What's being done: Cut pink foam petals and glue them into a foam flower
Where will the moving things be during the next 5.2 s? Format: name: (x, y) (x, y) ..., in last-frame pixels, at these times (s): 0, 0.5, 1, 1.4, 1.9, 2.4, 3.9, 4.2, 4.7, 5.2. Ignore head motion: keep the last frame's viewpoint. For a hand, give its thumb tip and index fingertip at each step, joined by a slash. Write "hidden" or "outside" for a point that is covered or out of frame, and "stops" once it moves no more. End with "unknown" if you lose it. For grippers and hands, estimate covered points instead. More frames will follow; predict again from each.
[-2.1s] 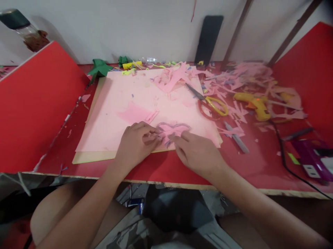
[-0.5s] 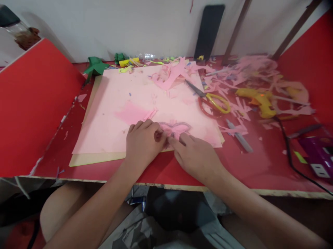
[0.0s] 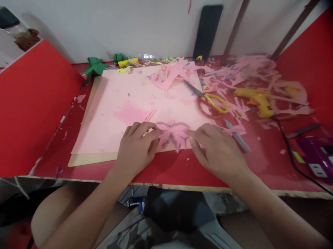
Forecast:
left hand: (155, 137)/(163, 134) (153, 142)/(165, 134) (157, 139)/(162, 123) (147, 127)/(146, 116) (109, 104)/(98, 94) (165, 129)/(161, 121) (197, 155)/(183, 146) (194, 158)/(191, 152) (196, 157)/(188, 149) (149, 114)/(144, 123)
right hand: (191, 141)/(184, 134) (182, 146)/(180, 134) (186, 141)/(181, 129) (188, 139)/(184, 127) (192, 136)/(188, 131) (199, 135)/(196, 134) (207, 153)/(205, 160) (207, 151)/(204, 159) (207, 152)/(208, 160) (222, 127)/(220, 142)

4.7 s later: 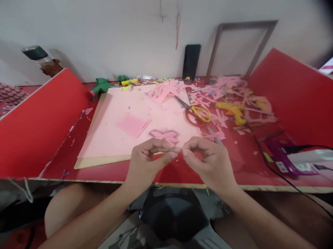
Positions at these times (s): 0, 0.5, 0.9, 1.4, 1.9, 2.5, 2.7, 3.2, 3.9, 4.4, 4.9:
scissors with red and yellow handles: (191, 109) (191, 109) (191, 109) (191, 109) (186, 107) (185, 100) (184, 96) (198, 97) (205, 98) (202, 99) (190, 106)
large pink foam offcut: (163, 91) (163, 91) (163, 91) (163, 91) (163, 91) (162, 90) (161, 86) (175, 94) (178, 96) (177, 98) (169, 94)
left hand: (176, 153)/(171, 148) (142, 123)/(140, 130) (100, 102)/(106, 118) (120, 112)/(117, 108) (131, 118)/(128, 108) (161, 100)/(157, 96) (154, 92)/(154, 93) (170, 99)/(172, 102) (177, 103)/(174, 117) (181, 108)/(171, 109) (165, 92)/(162, 96)
right hand: (185, 150)/(185, 156) (196, 132)/(195, 143) (193, 128)/(194, 136) (196, 129)/(189, 125) (189, 113)/(191, 111) (186, 105)/(186, 96) (180, 105)/(183, 94) (187, 97)/(194, 97) (193, 99)/(202, 98) (189, 100)/(198, 96) (192, 97)/(185, 104)

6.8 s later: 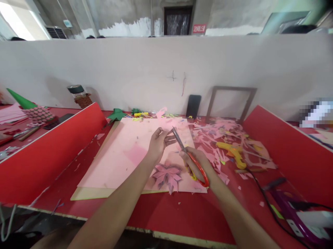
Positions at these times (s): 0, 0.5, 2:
large pink foam offcut: (170, 125) (175, 129) (177, 126)
right hand: (179, 155)/(185, 160) (180, 153)/(187, 161) (181, 156)/(182, 153)

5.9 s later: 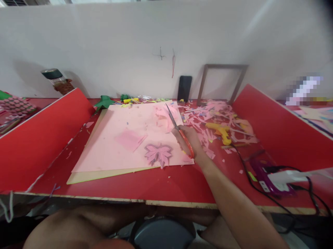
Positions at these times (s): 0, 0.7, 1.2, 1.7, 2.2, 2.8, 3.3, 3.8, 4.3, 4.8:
right hand: (171, 131)/(176, 137) (171, 130)/(178, 138) (170, 131)/(174, 136) (168, 133)/(172, 136) (167, 136)/(170, 137) (167, 134)/(172, 139) (170, 132)/(173, 135) (169, 135)/(172, 132) (170, 134)/(171, 133) (168, 136)/(170, 136)

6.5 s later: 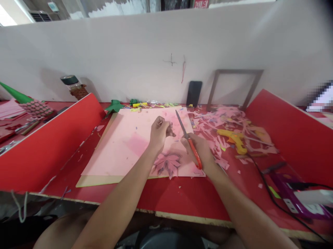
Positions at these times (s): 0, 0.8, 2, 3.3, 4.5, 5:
left hand: (172, 122)/(165, 125) (170, 119)/(167, 121) (169, 118)/(161, 112) (167, 122)/(161, 113) (170, 119)/(162, 112) (170, 123)/(164, 112)
right hand: (180, 138)/(182, 142) (178, 141)/(182, 144) (176, 147)/(179, 145) (177, 146)/(179, 145) (175, 150)/(180, 146) (176, 147)/(180, 145)

